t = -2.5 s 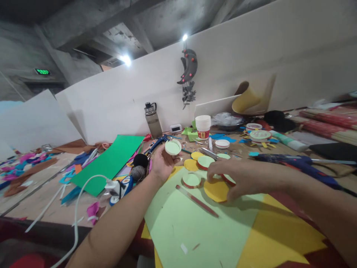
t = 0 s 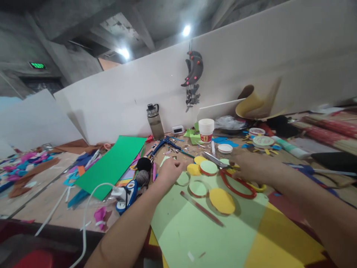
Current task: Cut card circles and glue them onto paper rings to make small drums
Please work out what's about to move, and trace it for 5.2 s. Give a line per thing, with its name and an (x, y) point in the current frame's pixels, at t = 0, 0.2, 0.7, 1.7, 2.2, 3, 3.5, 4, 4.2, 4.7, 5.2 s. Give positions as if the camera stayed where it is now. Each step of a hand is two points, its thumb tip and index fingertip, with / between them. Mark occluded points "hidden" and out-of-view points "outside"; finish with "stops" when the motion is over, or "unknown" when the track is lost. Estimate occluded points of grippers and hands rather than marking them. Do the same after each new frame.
red-handled scissors: (227, 176) (227, 176) (228, 177) hidden hidden (220, 153) (219, 158) (218, 157) (217, 156) (214, 159) (213, 161)
small blue paper scrap: hidden hidden hidden hidden hidden (178, 140) (184, 137) (188, 138) (191, 138) (192, 145) (191, 146)
left hand: (185, 162)/(182, 173) (171, 153)/(171, 154) (169, 163)/(166, 161) (158, 183)/(160, 176) (157, 176)/(159, 176) (182, 141)/(176, 141) (190, 137)/(184, 137) (194, 138)/(188, 140) (196, 137)/(191, 140) (196, 145)/(191, 147) (196, 146)/(191, 148)
right hand: (232, 172)/(231, 169) (239, 179)/(224, 165) (232, 178)/(224, 165) unknown

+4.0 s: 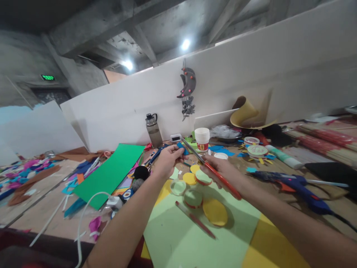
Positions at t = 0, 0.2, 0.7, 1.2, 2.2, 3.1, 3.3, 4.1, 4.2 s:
small blue paper scrap: (182, 148) (185, 149) (186, 155) (186, 156) (184, 155) (183, 155) (182, 154) (184, 156) (184, 156)
left hand: (188, 148)/(183, 150) (189, 148)/(186, 150) (191, 155)/(187, 157) (190, 156)/(186, 157) (189, 156)/(186, 159) (185, 157)/(185, 157) stops
right hand: (199, 165)/(197, 164) (198, 165)/(195, 159) (194, 170)/(193, 166) (194, 171)/(201, 174) (194, 171)/(194, 172) (196, 172)/(196, 173) (195, 174)/(197, 176) unknown

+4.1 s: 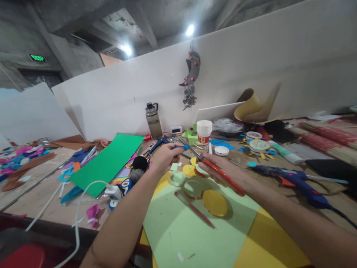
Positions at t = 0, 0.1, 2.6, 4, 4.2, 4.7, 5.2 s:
red-handled scissors: (210, 164) (210, 164) (210, 161) (217, 153) (210, 161) (208, 164) (208, 164)
left hand: (188, 148)/(185, 150) (188, 148)/(185, 150) (188, 145)/(186, 146) (197, 150)/(192, 154) (187, 145)/(183, 147) stops

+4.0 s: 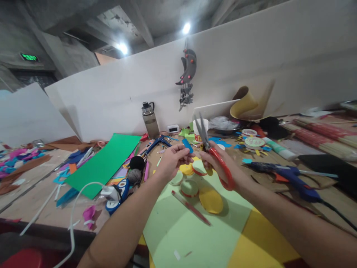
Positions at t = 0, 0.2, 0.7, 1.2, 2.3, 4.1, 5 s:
red-handled scissors: (212, 151) (206, 159) (204, 163) stops
small blue paper scrap: (187, 146) (181, 141) (181, 141) (180, 140) (179, 141) (179, 142) (175, 139)
left hand: (192, 149)/(188, 153) (183, 144)/(179, 146) (183, 144)/(179, 147) (183, 144)/(179, 147) (184, 144)/(179, 147) (182, 144)/(178, 147) (172, 139)/(170, 141)
right hand: (196, 152)/(202, 150) (192, 161)/(196, 162) (189, 165)/(194, 165) (190, 163)/(196, 167) (189, 163)/(196, 167) (188, 166)/(200, 169) (192, 165)/(203, 170)

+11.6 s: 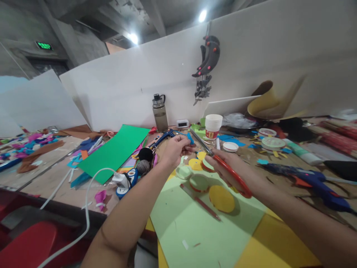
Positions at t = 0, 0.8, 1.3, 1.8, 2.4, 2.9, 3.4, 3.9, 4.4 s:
red-handled scissors: (216, 158) (220, 156) (232, 163) (225, 170) (228, 179) stops
small blue paper scrap: (190, 138) (192, 138) (188, 138) (190, 148) (187, 144) (186, 146) (188, 150) (187, 148) (182, 145)
small yellow card circle: (201, 156) (201, 156) (201, 156) (201, 156) (201, 156) (201, 156) (200, 152) (197, 157) (185, 167)
left hand: (193, 140)/(188, 142) (193, 141)/(190, 139) (189, 138)/(185, 140) (189, 145)/(189, 145) (187, 141)/(186, 140) (183, 143)/(183, 143) (189, 147)/(189, 144) (185, 142)/(182, 142) (181, 141)/(178, 141)
right hand: (202, 158)/(212, 164) (203, 157)/(216, 165) (222, 157)/(224, 154) (221, 167)/(223, 163) (214, 160)/(211, 155) (201, 167)/(195, 163) (209, 150)/(204, 150) (205, 154)/(200, 155) (190, 171)/(186, 173)

